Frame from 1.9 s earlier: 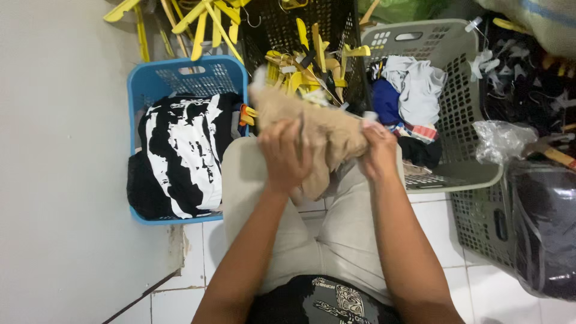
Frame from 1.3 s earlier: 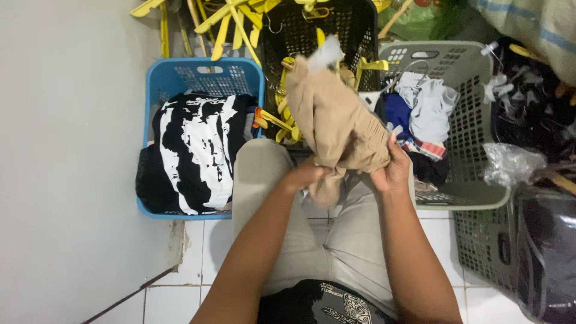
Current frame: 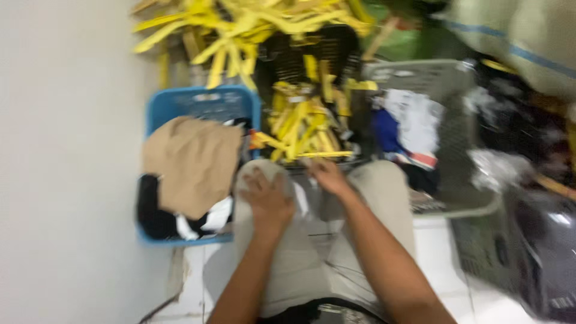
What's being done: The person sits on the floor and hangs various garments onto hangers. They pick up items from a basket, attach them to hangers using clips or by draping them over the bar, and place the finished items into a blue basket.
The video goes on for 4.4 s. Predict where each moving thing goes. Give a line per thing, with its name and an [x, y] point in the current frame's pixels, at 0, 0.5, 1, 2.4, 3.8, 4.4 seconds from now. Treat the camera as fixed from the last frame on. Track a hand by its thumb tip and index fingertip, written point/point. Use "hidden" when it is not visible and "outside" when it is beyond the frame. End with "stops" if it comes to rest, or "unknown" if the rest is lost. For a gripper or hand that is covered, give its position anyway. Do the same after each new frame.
black shirt with a white label: [421, 177] [421, 177] [421, 177] [420, 156] [329, 180] [334, 202]
left hand: [291, 197]/[268, 173] [290, 201]/[279, 178] [283, 204]/[273, 182] [303, 190]/[295, 179] [305, 198]/[296, 162] [310, 201]/[313, 201]
right hand: [309, 162]/[308, 161] [364, 180]/[389, 162] [384, 170]/[387, 177] [443, 165]/[433, 151] [358, 163]/[346, 158] [353, 169]/[353, 164]

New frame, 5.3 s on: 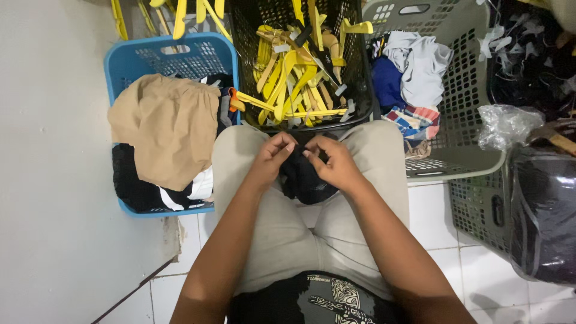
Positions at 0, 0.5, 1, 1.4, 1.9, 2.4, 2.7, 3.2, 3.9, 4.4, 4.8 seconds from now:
black shirt with a white label: [304, 176] [307, 173] [305, 177] [306, 178] [304, 179] [302, 177] [302, 177] [309, 157] [322, 155] [299, 159] [294, 156]
left hand: [293, 145]/[292, 150] [297, 144]/[295, 148] [301, 149]/[299, 152] [302, 149]/[299, 154] [298, 152]/[299, 157] [297, 153]/[297, 157] [297, 153]/[295, 157] [278, 136]/[279, 134] [299, 163]/[291, 157] [308, 181]/[304, 180] [305, 181]/[304, 181]
right hand: [306, 155]/[308, 146] [310, 150]/[313, 146] [309, 154]/[312, 149] [308, 155]/[311, 150] [306, 160]/[308, 157] [308, 164]/[306, 161] [304, 163]/[304, 160] [346, 128]/[345, 128] [349, 144]/[348, 140] [316, 134]/[310, 128] [319, 95]/[315, 99]

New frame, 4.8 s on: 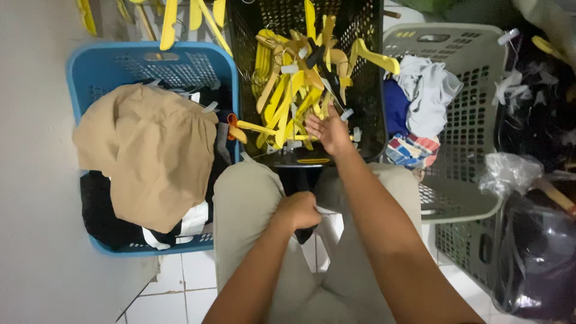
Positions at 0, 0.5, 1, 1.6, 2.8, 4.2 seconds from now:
black shirt with a white label: [300, 184] [301, 184] [305, 212] [309, 207] [301, 193] [317, 214]
yellow plastic hanger: [315, 88] [322, 75] [335, 118] [354, 64] [446, 151] [476, 222]
left hand: [313, 217]/[311, 214] [315, 210]/[310, 210] [310, 201]/[305, 201] [309, 205]/[304, 203] [272, 137]/[278, 138] [510, 206]/[448, 190]
right hand: [330, 107]/[321, 108] [323, 107]/[321, 109] [377, 191]/[356, 194] [364, 170]/[364, 158] [502, 226]/[487, 244] [340, 185]/[346, 148]

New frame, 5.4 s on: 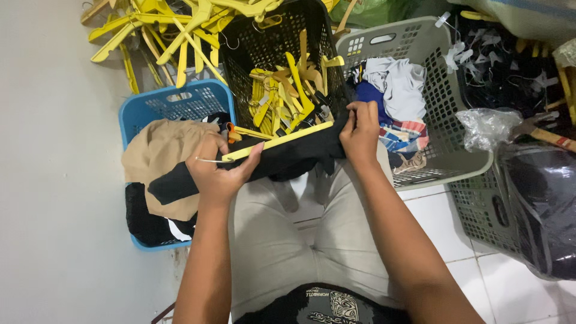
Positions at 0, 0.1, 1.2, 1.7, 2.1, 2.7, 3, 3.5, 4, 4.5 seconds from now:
black shirt with a white label: [284, 160] [284, 159] [294, 142] [294, 147] [291, 144] [307, 143] [301, 138] [304, 135] [285, 138] [284, 148]
yellow plastic hanger: [256, 148] [257, 149] [270, 141] [259, 139] [249, 138] [272, 148] [275, 132] [282, 143] [278, 112] [278, 110]
left hand: [259, 143]/[224, 154] [257, 145]/[223, 159] [287, 134]/[256, 142] [271, 133]/[245, 146] [257, 127]/[237, 139] [274, 150]/[265, 149] [275, 137]/[272, 136] [293, 161]/[288, 153] [300, 123]/[284, 118] [302, 116]/[290, 108]
right hand: [353, 114]/[351, 105] [352, 114]/[350, 103] [296, 155]/[293, 155] [339, 138]/[345, 128] [303, 180]/[300, 166] [345, 108]/[336, 99] [317, 121]/[343, 100] [314, 117]/[315, 105] [288, 141]/[289, 131] [247, 207]/[252, 195]

